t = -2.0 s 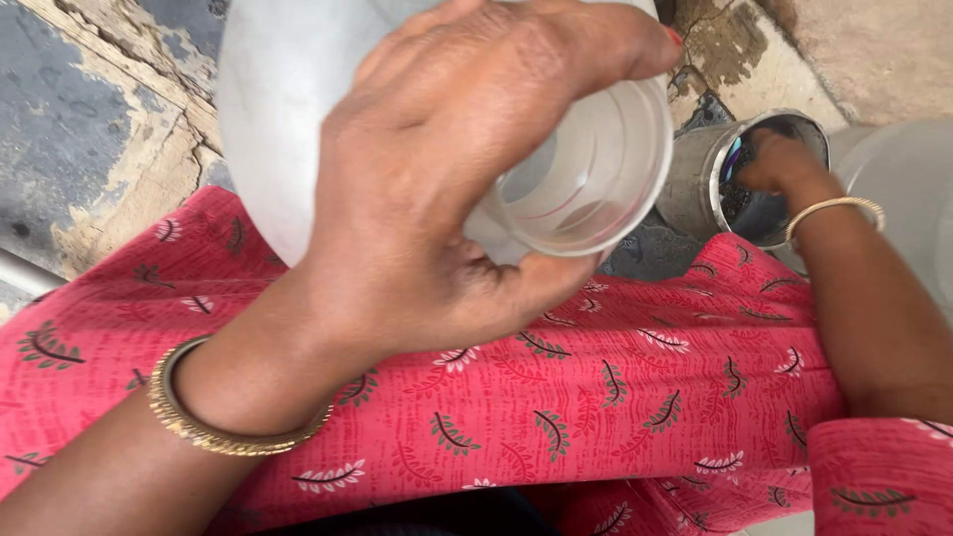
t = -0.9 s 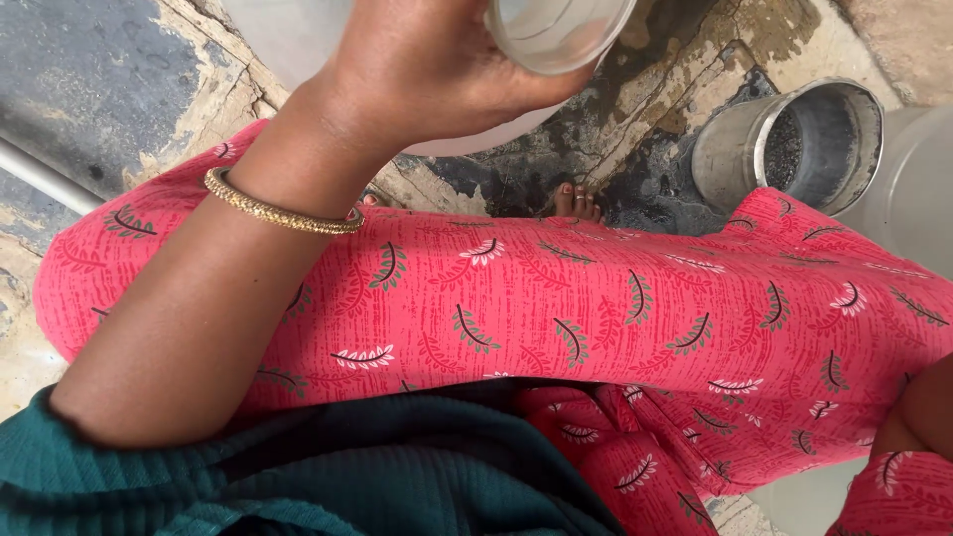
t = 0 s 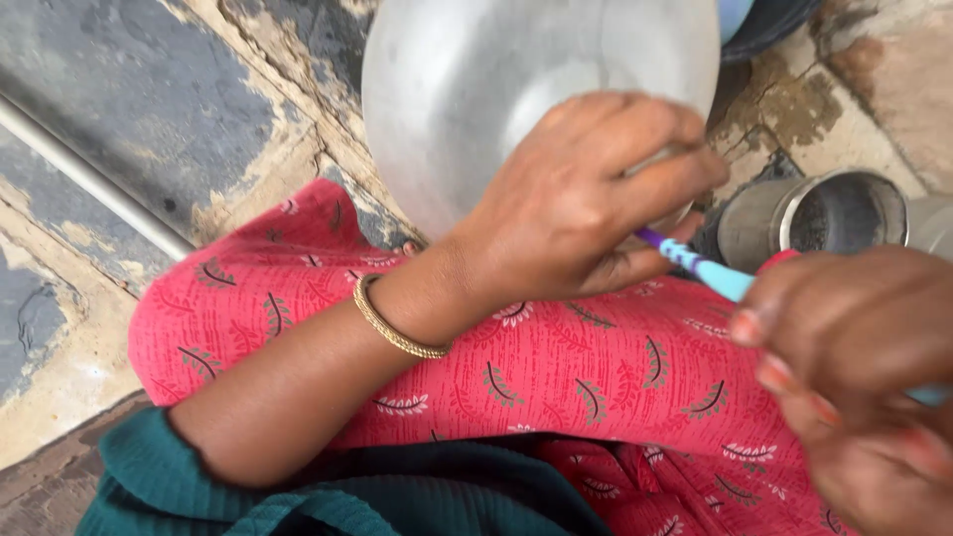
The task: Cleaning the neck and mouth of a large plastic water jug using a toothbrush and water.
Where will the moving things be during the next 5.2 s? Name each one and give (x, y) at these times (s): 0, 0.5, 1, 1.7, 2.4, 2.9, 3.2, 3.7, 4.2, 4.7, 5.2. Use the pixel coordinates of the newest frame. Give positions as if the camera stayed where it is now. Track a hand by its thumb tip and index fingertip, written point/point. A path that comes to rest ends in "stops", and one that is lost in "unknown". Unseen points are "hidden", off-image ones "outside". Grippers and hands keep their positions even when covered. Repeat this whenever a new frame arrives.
large translucent white water jug: (539, 97) (531, 77) (529, 68) (514, 65) (525, 68) (529, 72) (527, 73) (527, 71) (530, 75) (526, 72) (527, 86)
turquoise and purple toothbrush: (752, 292) (705, 259) (651, 308) (639, 278) (640, 281) (641, 274) (639, 274) (644, 275) stops
left hand: (685, 226)/(720, 169) (694, 287)/(715, 158) (652, 267)/(687, 179) (628, 275)/(665, 195) (636, 265)/(664, 185) (626, 264)/(662, 182) (623, 265)/(659, 183) (622, 266)/(662, 183) (624, 259)/(661, 185) (628, 258)/(660, 180) (633, 259)/(664, 176)
right hand: (863, 384)/(773, 364) (769, 342)/(706, 325) (771, 394)/(658, 341) (724, 318)/(644, 319) (716, 322)/(647, 319) (709, 311)/(645, 312) (706, 311)/(643, 312) (710, 311)/(640, 311) (706, 313)/(640, 311) (702, 315)/(636, 310) (712, 315)/(639, 313)

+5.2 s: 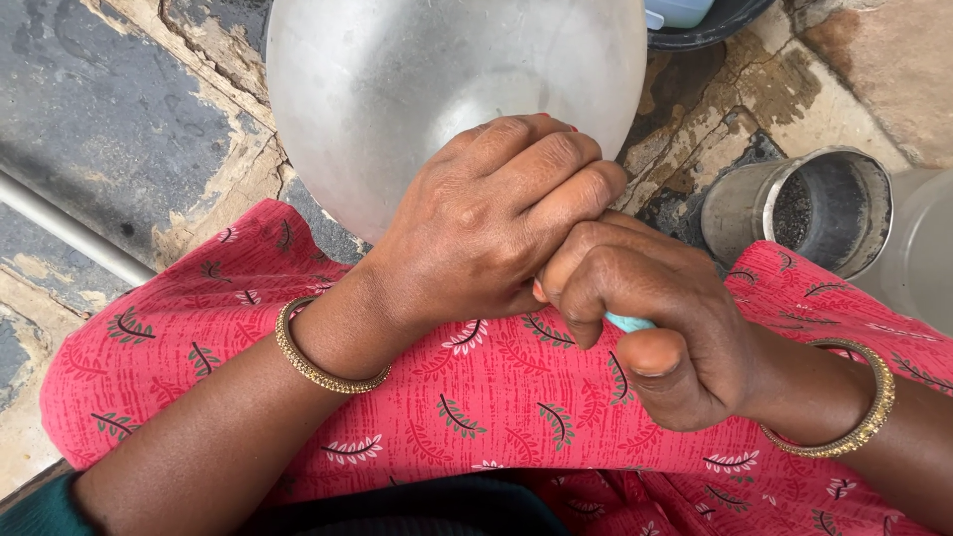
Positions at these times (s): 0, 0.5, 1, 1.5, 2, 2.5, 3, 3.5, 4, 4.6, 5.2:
large translucent white water jug: (454, 82) (458, 88) (467, 64) (476, 57) (474, 57) (476, 118) (468, 118) (462, 72) (402, 72) (406, 90) (422, 231)
turquoise and purple toothbrush: (596, 299) (596, 293) (587, 285) (587, 277) (586, 275) (619, 348) (720, 372) (585, 301) (568, 228) (633, 228) (555, 293)
left hand: (593, 269)/(616, 177) (597, 265)/(618, 172) (633, 262)/(635, 150) (628, 265)/(626, 175) (620, 269)/(624, 174) (621, 263)/(637, 175) (606, 231)/(615, 160) (583, 216)/(586, 130) (554, 261)/(583, 158) (556, 272)/(580, 186) (309, 291)/(210, 146)
right hand: (661, 358)/(597, 334) (657, 353)/(598, 333) (635, 335)/(580, 322) (629, 321)/(572, 323) (628, 309)/(574, 320) (705, 469)/(620, 410) (729, 406)/(678, 367) (652, 352)/(589, 326) (640, 241)/(575, 261) (669, 245)/(683, 252) (563, 413)/(566, 310)

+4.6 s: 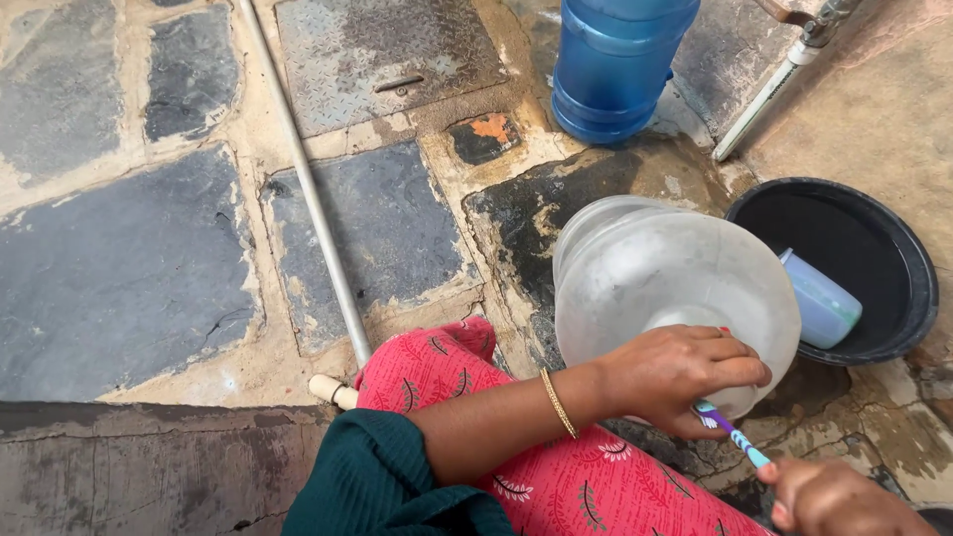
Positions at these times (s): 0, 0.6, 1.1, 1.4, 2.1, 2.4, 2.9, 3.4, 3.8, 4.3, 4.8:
large translucent white water jug: (673, 298) (701, 356) (685, 358) (678, 378) (772, 432) (772, 424) (757, 389) (747, 360) (720, 315) (761, 306) (745, 319)
turquoise and purple toothbrush: (756, 457) (755, 413) (731, 377) (733, 393) hidden hidden hidden hidden hidden (904, 451) (835, 415)
left hand: (720, 432)/(760, 383) (582, 364)/(571, 279) (391, 466)/(404, 469) (416, 483)/(431, 477) (387, 415)/(408, 418) (386, 463)/(368, 441) (485, 398)/(486, 384) (655, 338)/(643, 262) (828, 394)/(866, 336) (826, 422)/(855, 365) (832, 418)/(833, 348)
right hand: (787, 483)/(797, 500) (751, 467)/(744, 438) (715, 402)/(715, 388) (722, 420)/(719, 401) (788, 451)/(784, 426) (786, 438)/(786, 418) (826, 404)/(820, 400) (817, 388)/(797, 380) (829, 406)/(802, 395) outside/(944, 526) (908, 425)/(843, 443)

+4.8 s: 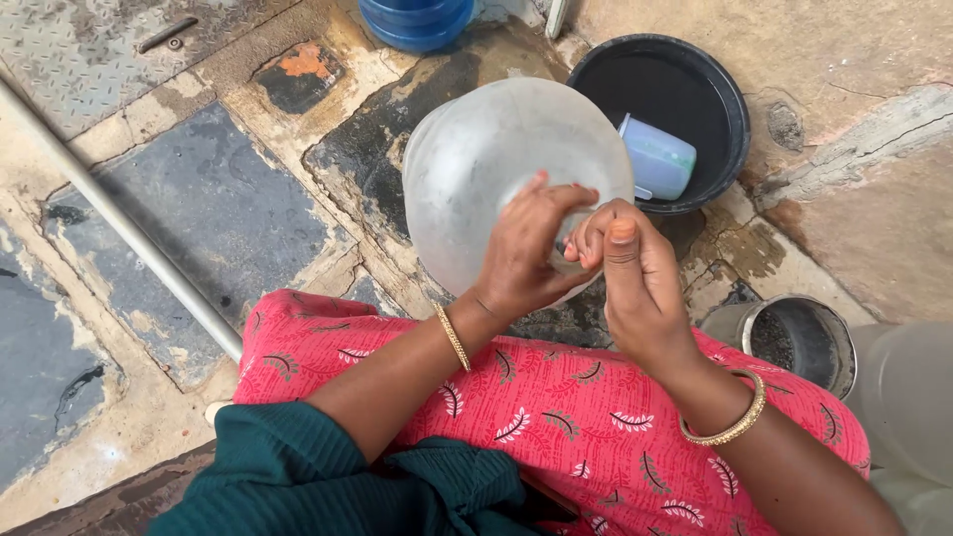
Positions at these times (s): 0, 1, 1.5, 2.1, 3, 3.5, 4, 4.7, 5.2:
large translucent white water jug: (514, 182) (502, 187) (505, 185) (521, 174) (540, 201) (533, 202) (525, 204) (514, 196) (523, 196)
turquoise and purple toothbrush: (584, 247) (587, 262) (646, 304) (617, 256) (651, 286) (618, 297) (576, 269) (577, 253) (601, 272)
left hand: (606, 251)/(586, 185) (608, 280)/(608, 232) (614, 272)/(613, 236) (618, 260)/(613, 198) (634, 277)/(625, 233) (607, 274)/(621, 233) (603, 266)/(592, 205) (591, 283)/(606, 203) (604, 280)/(616, 222)
right hand: (630, 234)/(600, 270) (652, 255)/(621, 297) (782, 345)/(719, 374) (679, 246)/(636, 269) (727, 295)/(668, 323) (677, 352)/(650, 373) (615, 276)/(592, 296) (614, 256)/(588, 273) (681, 254)/(643, 291)

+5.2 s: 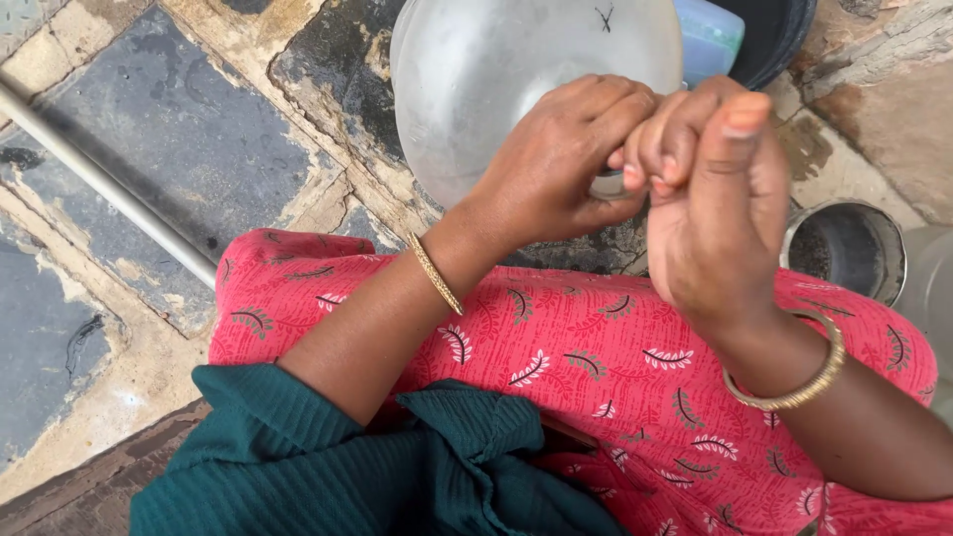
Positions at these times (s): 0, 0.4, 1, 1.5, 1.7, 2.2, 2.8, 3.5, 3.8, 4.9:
large translucent white water jug: (533, 82) (534, 84) (518, 69) (492, 74) (485, 77) (496, 87) (506, 94) (510, 80) stops
turquoise and purple toothbrush: (649, 179) (684, 203) (622, 162) (603, 170) (616, 168) (653, 164) hidden hidden (638, 163) (660, 170)
left hand: (641, 191)/(663, 109) (654, 199)/(672, 116) (625, 184)/(664, 80) (609, 188)/(652, 94) (639, 198)/(653, 100) (643, 201)/(659, 119) (638, 190)/(660, 111) (646, 194)/(667, 110) (644, 190)/(656, 103) (656, 182)/(687, 95)
right hand: (794, 141)/(707, 203) (742, 124)/(681, 186) (724, 166)/(676, 211) (693, 135)/(641, 183) (678, 131)/(635, 174) (750, 115)/(694, 189) (667, 150)/(633, 205) (663, 149)/(629, 205) (728, 124)/(665, 182) (815, 136)/(716, 197)

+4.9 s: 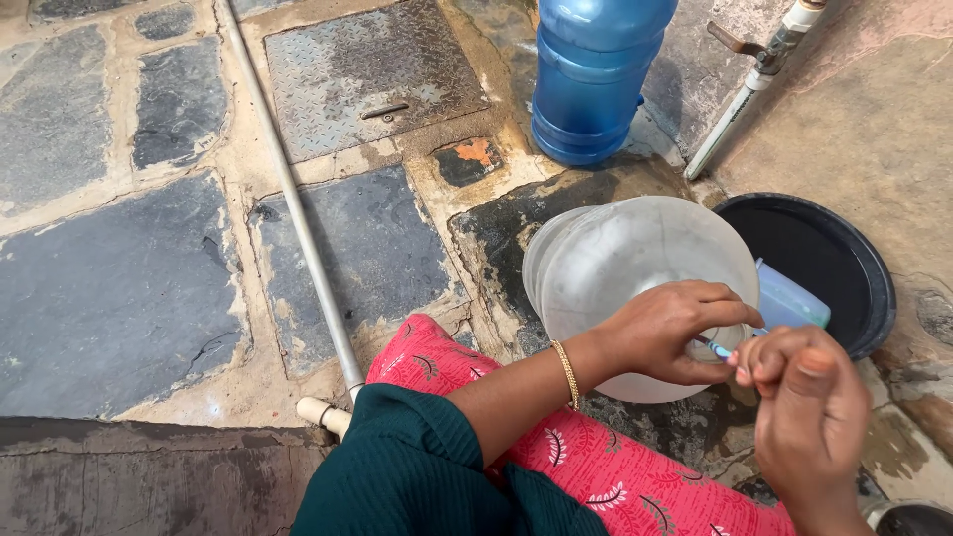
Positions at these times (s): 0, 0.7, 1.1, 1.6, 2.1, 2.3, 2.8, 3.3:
turquoise and purple toothbrush: (736, 357) (754, 346) (729, 346) (746, 360) (720, 333) (710, 334) (722, 338) (737, 342)
left hand: (733, 377)/(762, 326) (720, 336)/(741, 321) (734, 372)/(744, 323) (734, 364)/(754, 320) (726, 351)/(723, 280) (727, 346)/(741, 281) (727, 372)/(752, 323) (729, 356)/(744, 310)
right hand: (830, 361)/(773, 388) (764, 350)/(744, 335) (742, 353)/(728, 341) (756, 359)/(738, 366) (709, 327)/(708, 327) (701, 330)/(706, 332) (707, 329)/(706, 332) (743, 331)/(736, 343)

